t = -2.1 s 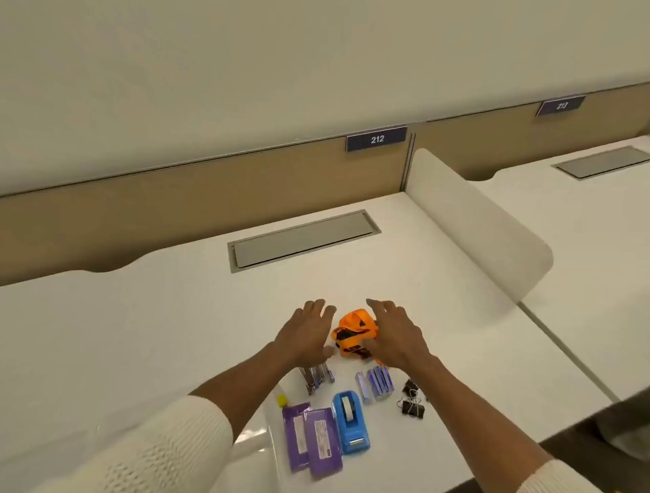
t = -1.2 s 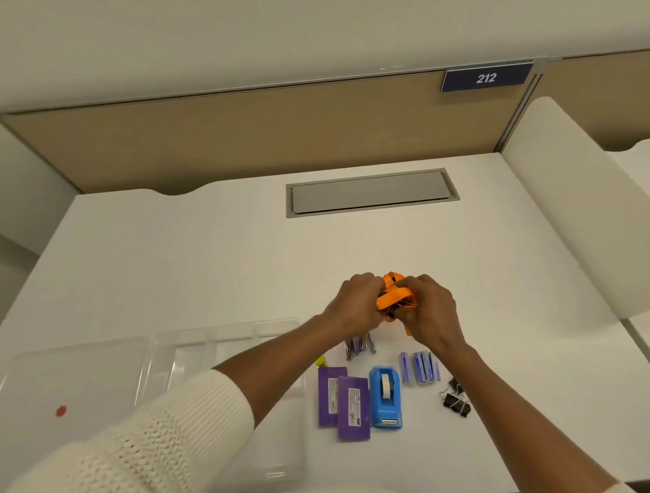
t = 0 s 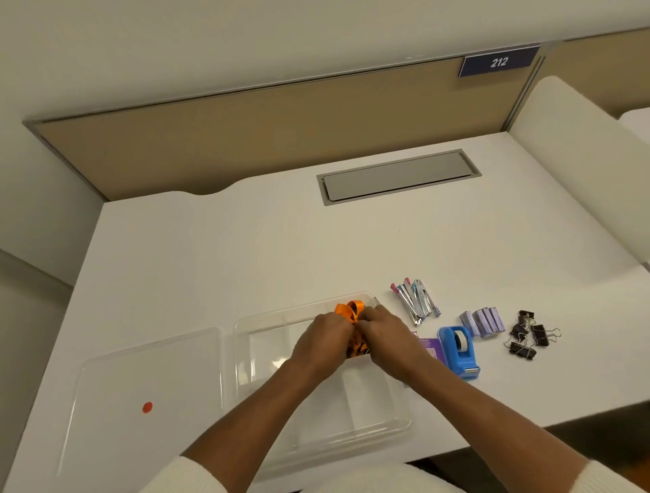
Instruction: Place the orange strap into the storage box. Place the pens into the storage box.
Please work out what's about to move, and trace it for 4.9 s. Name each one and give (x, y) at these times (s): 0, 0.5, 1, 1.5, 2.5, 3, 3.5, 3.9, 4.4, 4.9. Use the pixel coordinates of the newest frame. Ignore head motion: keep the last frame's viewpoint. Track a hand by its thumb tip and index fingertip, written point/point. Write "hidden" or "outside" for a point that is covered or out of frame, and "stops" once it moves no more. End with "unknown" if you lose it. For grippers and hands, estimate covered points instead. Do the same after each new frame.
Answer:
yellow-tipped metal stapler: (390, 323) (390, 323) (390, 323) (390, 323) (390, 323) (404, 311) (380, 260) (304, 307) (293, 323) hidden
bunch of pink- and blue-tipped metal staplers: (414, 301) (414, 301) (414, 301) (414, 301) (407, 292) (408, 282) (415, 263) (342, 291) (310, 314) (309, 319)
left hand: (346, 340)/(344, 343) (340, 326)/(343, 309) (347, 342)/(352, 331) (342, 351)/(354, 330) (389, 316)/(399, 301) (398, 305)/(399, 302) (381, 266)/(371, 263) (316, 303)/(303, 313) (302, 329)/(290, 333) (301, 327)/(295, 328)
right hand: (375, 341)/(361, 337) (377, 334)/(365, 323) (369, 366)/(363, 348) (377, 365)/(369, 350) (396, 301)/(425, 275) (412, 294)/(421, 273) (413, 276)/(417, 259) (340, 305)/(341, 289) (304, 331)/(315, 310) (315, 337)/(314, 308)

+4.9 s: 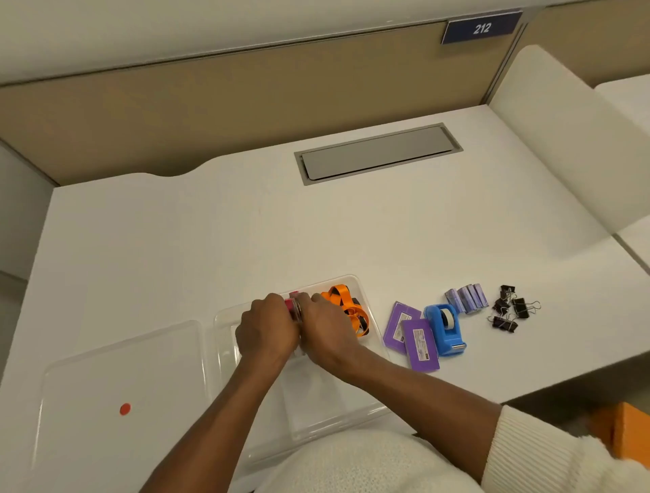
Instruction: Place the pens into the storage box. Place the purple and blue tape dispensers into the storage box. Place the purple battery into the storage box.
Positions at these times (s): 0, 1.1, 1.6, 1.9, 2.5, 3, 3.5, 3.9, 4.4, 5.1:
bunch of pink- and blue-tipped metal staplers: (295, 307) (301, 325) stops
flat purple boxes with white labels: (412, 336) (438, 357) (431, 343) (425, 320) (347, 351) (314, 394) (325, 394) (315, 393) stops
blue tape dispenser: (445, 328) (451, 326) (449, 325) (451, 325) (443, 327) (359, 382) (353, 377) (359, 374) stops
left hand: (287, 316)/(280, 317) (438, 339)/(414, 299) (434, 342)/(401, 306) (435, 332)/(407, 307) (364, 346)/(334, 329) (328, 392)/(293, 369) (333, 389)/(303, 364) (381, 340)/(363, 335) (471, 325)/(454, 278) (454, 316)/(446, 291)
right hand: (302, 325)/(299, 295) (447, 331)/(464, 316) (439, 334)/(457, 318) (438, 333)/(458, 320) (439, 334)/(450, 322) (351, 387)/(368, 365) (351, 376)/(360, 365) (425, 340)/(426, 331) (493, 312)/(480, 272) (457, 317)/(448, 289)

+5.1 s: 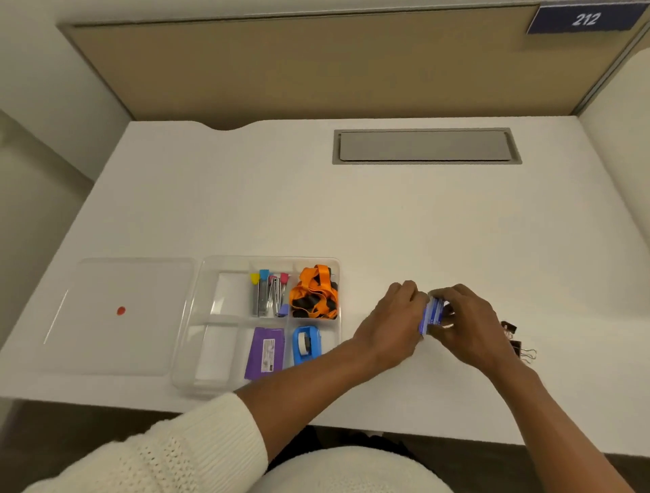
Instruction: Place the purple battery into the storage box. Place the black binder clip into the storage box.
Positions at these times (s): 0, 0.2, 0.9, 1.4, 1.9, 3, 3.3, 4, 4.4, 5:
bunch of small lilac boxes: (432, 315) (372, 310) (218, 344) (228, 353) (214, 355) stops
black binder clips: (508, 329) (508, 329) (508, 329) (508, 329) (508, 329) (502, 335) (497, 343) (479, 337) (480, 337) (485, 344)
black binder clips: (518, 350) (518, 350) (518, 350) (518, 350) (518, 350) (505, 354) (512, 357) stops
left hand: (419, 330)/(420, 303) (361, 328)/(359, 294) (205, 355)/(209, 326) (215, 354)/(223, 319) (359, 339)/(359, 306) (486, 337)/(509, 329) (493, 336)/(503, 331) (478, 336)/(481, 333) (478, 331)/(485, 334) (472, 330)/(473, 334)
right hand: (427, 333)/(428, 302) (368, 330)/(369, 297) (210, 362)/(214, 330) (224, 346)/(224, 321) (402, 330)/(414, 314) (479, 351)/(520, 345) (490, 354)/(517, 345) (497, 361)/(515, 349) stops

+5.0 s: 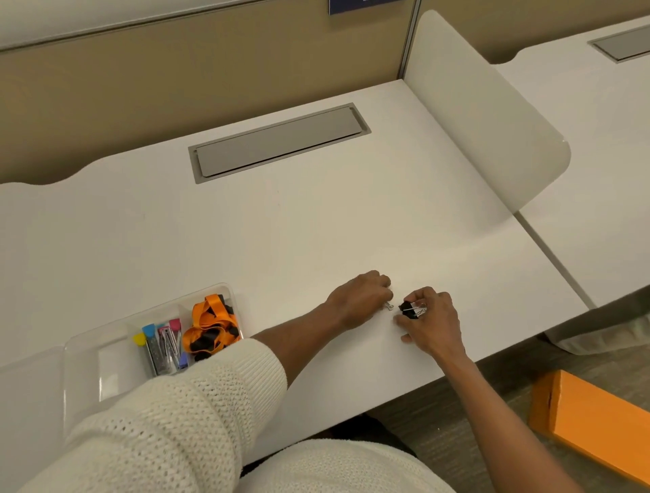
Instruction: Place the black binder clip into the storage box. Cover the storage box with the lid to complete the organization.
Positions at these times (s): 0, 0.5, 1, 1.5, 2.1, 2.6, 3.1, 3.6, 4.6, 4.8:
black binder clips: (387, 305) (374, 291) (244, 292) (97, 357) (109, 364) (107, 365) stops
black binder clips: (410, 310) (402, 304) (297, 298) (123, 356) (127, 358) (111, 383) stops
clear plastic lid with red dot: (25, 412) (25, 412) (25, 412) (25, 412) (25, 412) (25, 412) (19, 435) (22, 437) (93, 374) (147, 362)
left hand: (372, 298)/(374, 300) (369, 297)/(369, 294) (240, 299)/(236, 293) (86, 367)/(82, 364) (85, 371)/(75, 356) outside outside outside outside (25, 396)/outside
right hand: (396, 318)/(407, 301) (386, 312)/(395, 295) (270, 320)/(274, 299) (77, 398)/(88, 368) (100, 370)/(96, 350) (12, 404)/(3, 405) outside/(11, 417) outside (0, 395)/(56, 333) (61, 374)/(124, 320)

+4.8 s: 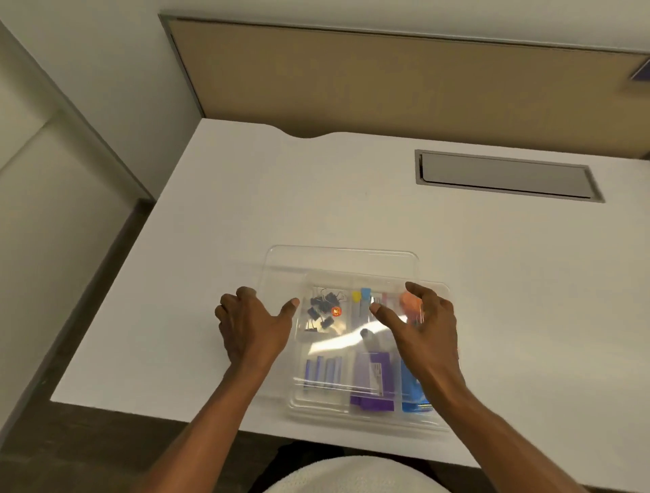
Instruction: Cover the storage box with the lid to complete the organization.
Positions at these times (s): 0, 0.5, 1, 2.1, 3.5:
clear plastic lid with red dot: (336, 315) (374, 337) (372, 338) stops
left hand: (293, 300)/(251, 297) (339, 331)/(296, 318) (338, 340)/(293, 314) (346, 353)/(308, 305) (371, 338)/(332, 275)
right hand: (373, 303)/(404, 281) (417, 337)/(445, 315) (408, 363)/(436, 327) (413, 360)/(437, 318) (390, 331)/(415, 293)

